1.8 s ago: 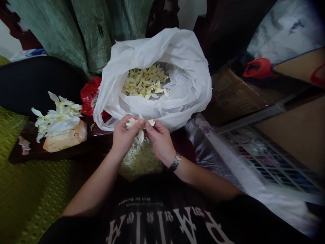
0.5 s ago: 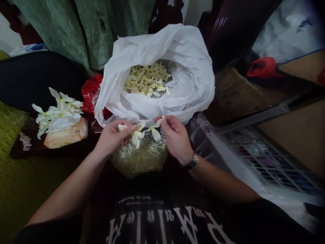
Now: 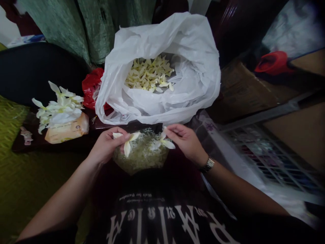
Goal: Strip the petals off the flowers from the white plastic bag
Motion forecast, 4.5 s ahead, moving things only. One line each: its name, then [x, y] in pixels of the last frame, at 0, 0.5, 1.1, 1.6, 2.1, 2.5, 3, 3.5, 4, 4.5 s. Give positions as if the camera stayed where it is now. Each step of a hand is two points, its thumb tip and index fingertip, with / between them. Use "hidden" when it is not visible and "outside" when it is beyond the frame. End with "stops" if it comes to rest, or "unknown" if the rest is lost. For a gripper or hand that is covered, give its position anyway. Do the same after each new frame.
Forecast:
white flower: [128, 142] [145, 145] [141, 142] [141, 143] [138, 140] [143, 144] [135, 143] [142, 134] [146, 135] [144, 136]
left hand: [131, 136]/[126, 138] [146, 142]/[142, 142] [144, 137]/[140, 139] [146, 139]/[139, 141] [139, 134]/[135, 137] [148, 137]/[148, 140] [139, 136]/[133, 133] [146, 132]/[146, 133] [152, 136]/[141, 138] [155, 135]/[142, 138]
right hand: [165, 132]/[165, 130] [148, 141]/[149, 140] [148, 141]/[150, 141] [148, 142]/[149, 135] [172, 122]/[171, 124] [150, 137]/[148, 131] [168, 129]/[168, 129] [152, 133]/[150, 132] [150, 134]/[148, 131] [150, 133]/[147, 130]

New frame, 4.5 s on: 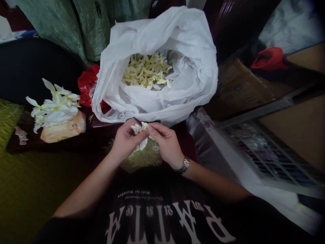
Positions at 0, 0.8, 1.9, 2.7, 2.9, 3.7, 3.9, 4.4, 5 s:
white flower: [142, 133] [144, 131] [143, 132] [140, 133] [140, 134] [133, 131] [138, 133] [141, 127] [137, 133]
left hand: [152, 131]/[139, 135] [155, 132]/[148, 135] [152, 129]/[147, 132] [153, 135]/[145, 138] [156, 138]/[147, 139] [139, 125]/[135, 127] [147, 133]/[141, 127] [146, 132]/[143, 120] [145, 114]/[149, 119]
right hand: [148, 130]/[144, 127] [148, 127]/[145, 125] [152, 122]/[151, 124] [147, 132]/[146, 126] [147, 128]/[148, 129] [181, 112]/[183, 113] [160, 127]/[162, 112] [149, 127]/[148, 125] [141, 132]/[140, 124]

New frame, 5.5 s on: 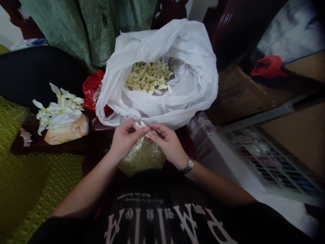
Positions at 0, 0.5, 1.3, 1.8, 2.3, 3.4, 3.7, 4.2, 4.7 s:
white flower: [142, 132] [141, 132] [146, 133] [147, 131] [147, 131] [148, 139] [137, 140] [142, 142] [153, 138]
left hand: [149, 129]/[139, 134] [150, 129]/[141, 134] [153, 129]/[147, 131] [153, 128]/[143, 132] [150, 127]/[139, 131] [153, 139]/[145, 140] [142, 137]/[135, 138] [149, 137]/[145, 139] [154, 135]/[137, 139]
right hand: [148, 133]/[147, 130] [149, 132]/[151, 130] [151, 131]/[151, 131] [154, 129]/[151, 126] [165, 119]/[161, 123] [158, 129]/[157, 131] [170, 126]/[169, 128] [163, 137]/[162, 125] [158, 137]/[158, 137]

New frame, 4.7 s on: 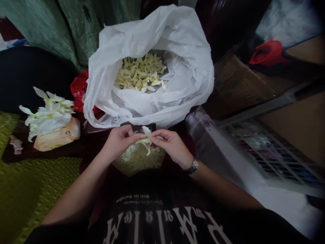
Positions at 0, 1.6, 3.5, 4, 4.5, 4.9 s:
white flower: hidden hidden hidden [143, 118] [137, 116] [133, 119]
right hand: [150, 138]/[151, 138] [173, 142]/[167, 139] unknown

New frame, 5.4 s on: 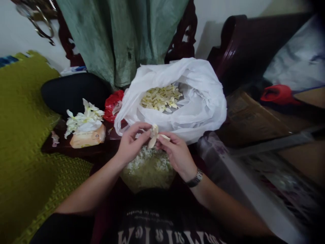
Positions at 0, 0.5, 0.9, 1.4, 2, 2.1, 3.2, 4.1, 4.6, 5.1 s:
white flower: [155, 136] [162, 137] [158, 138] [156, 140] [156, 141] [156, 142] [154, 147] stops
left hand: [146, 128]/[147, 125] [119, 113]/[116, 114] [153, 135]/[154, 131] [162, 137]/[158, 142] [164, 140]/[158, 141] [165, 140]/[158, 140] [166, 148]/[156, 149] [161, 136]/[163, 142] [161, 143]/[154, 147] [162, 143]/[153, 145]
right hand: [159, 137]/[158, 135] [167, 137]/[165, 137] [163, 138]/[162, 138] [160, 141]/[160, 141] [165, 137]/[162, 136] [165, 137]/[162, 136] [159, 144]/[157, 141] [157, 147]/[156, 148] [159, 147]/[158, 146] [162, 144]/[159, 140]

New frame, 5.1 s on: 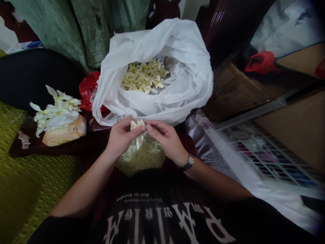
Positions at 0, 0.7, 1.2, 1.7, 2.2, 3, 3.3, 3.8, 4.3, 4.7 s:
white flower: [139, 131] [139, 131] [135, 126] [136, 132] [137, 129] [138, 132] [138, 131] [141, 135] [126, 126] [141, 131]
left hand: [147, 128]/[138, 132] [149, 128]/[140, 133] [138, 121]/[131, 125] [144, 126]/[139, 129] [138, 122]/[137, 125] [144, 126]/[143, 120] [141, 125]/[141, 123] [150, 133]/[140, 139] [127, 123]/[125, 124] [145, 131]/[147, 129]
right hand: [147, 129]/[144, 125] [148, 124]/[145, 123] [164, 114]/[161, 120] [156, 127]/[155, 118] [171, 114]/[168, 119] [149, 128]/[151, 129] [151, 130]/[152, 130] [146, 131]/[145, 129] [186, 110]/[185, 116] [150, 131]/[149, 121]

